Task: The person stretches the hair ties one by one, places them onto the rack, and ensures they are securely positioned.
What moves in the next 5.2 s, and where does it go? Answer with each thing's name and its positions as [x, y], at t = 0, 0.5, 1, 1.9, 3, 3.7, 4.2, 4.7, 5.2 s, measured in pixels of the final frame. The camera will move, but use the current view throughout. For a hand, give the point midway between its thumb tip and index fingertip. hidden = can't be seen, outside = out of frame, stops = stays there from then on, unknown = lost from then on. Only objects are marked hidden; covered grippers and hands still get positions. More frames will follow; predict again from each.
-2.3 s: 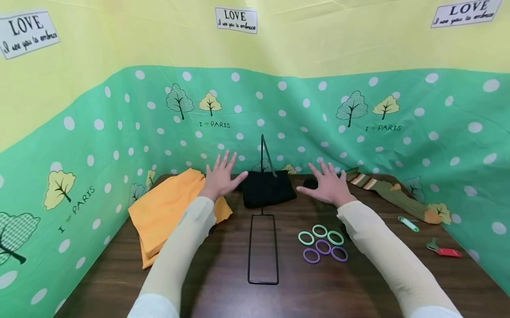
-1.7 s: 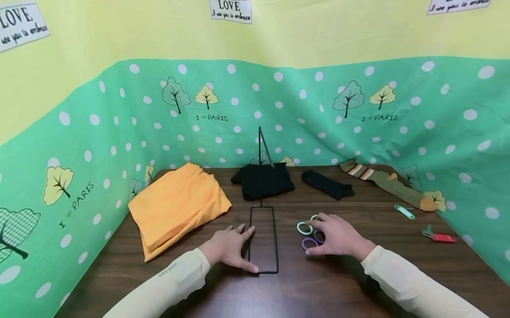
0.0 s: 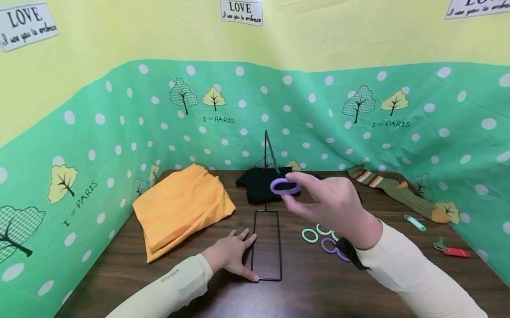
purple hair tie: [285, 186] [272, 150] [268, 149] stops
mint green hair tie: [310, 235] [310, 235] [310, 235] [310, 235] [309, 226] [295, 219] [276, 170] [269, 150] [269, 150]
right hand: [296, 186] [287, 161] [324, 187] [320, 227] [320, 231] [308, 219] [290, 170] [290, 161] [316, 182]

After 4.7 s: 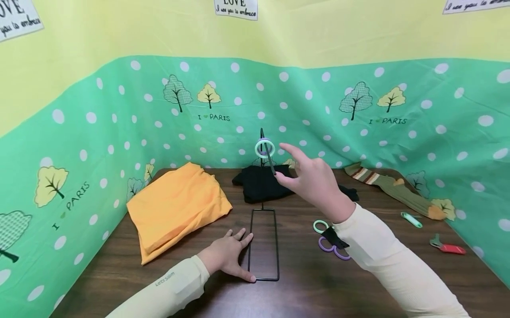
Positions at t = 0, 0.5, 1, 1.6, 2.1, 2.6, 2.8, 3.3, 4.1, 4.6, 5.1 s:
mint green hair tie: [321, 227] [321, 227] [321, 227] [321, 227] [320, 227] [319, 225] [317, 221] [295, 213] [265, 154] stops
right hand: [287, 160] [313, 181] [327, 201] [328, 217] [329, 224] [329, 230] [324, 223] [303, 215] [284, 164] [318, 188] [346, 202]

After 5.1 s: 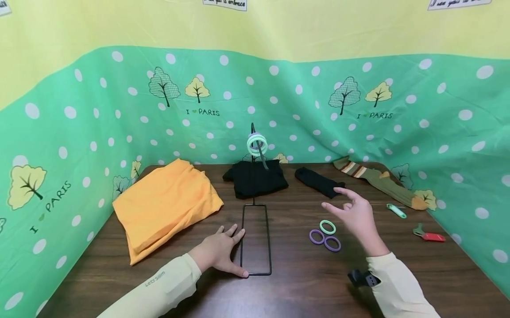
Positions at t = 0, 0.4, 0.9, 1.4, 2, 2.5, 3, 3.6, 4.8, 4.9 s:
mint green hair tie: [328, 227] [328, 227] [328, 226] [328, 227] [328, 224] [314, 213] [297, 222] [263, 165] [257, 147] [257, 147]
right hand: [337, 196] [340, 208] [338, 224] [338, 231] [339, 229] [324, 217] [308, 226] [276, 168] [311, 195] [314, 199]

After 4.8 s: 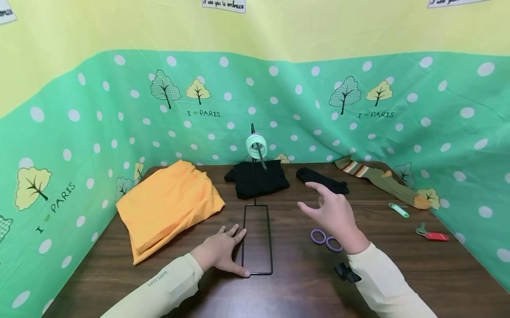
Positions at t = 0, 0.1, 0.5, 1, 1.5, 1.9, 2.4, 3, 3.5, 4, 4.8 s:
purple hair tie: [318, 236] [318, 236] [318, 236] [318, 236] [316, 233] [303, 209] [277, 187] [258, 153] stops
right hand: [311, 194] [314, 198] [321, 216] [325, 236] [325, 236] [311, 213] [285, 188] [271, 161] [297, 184] [320, 206] [342, 235]

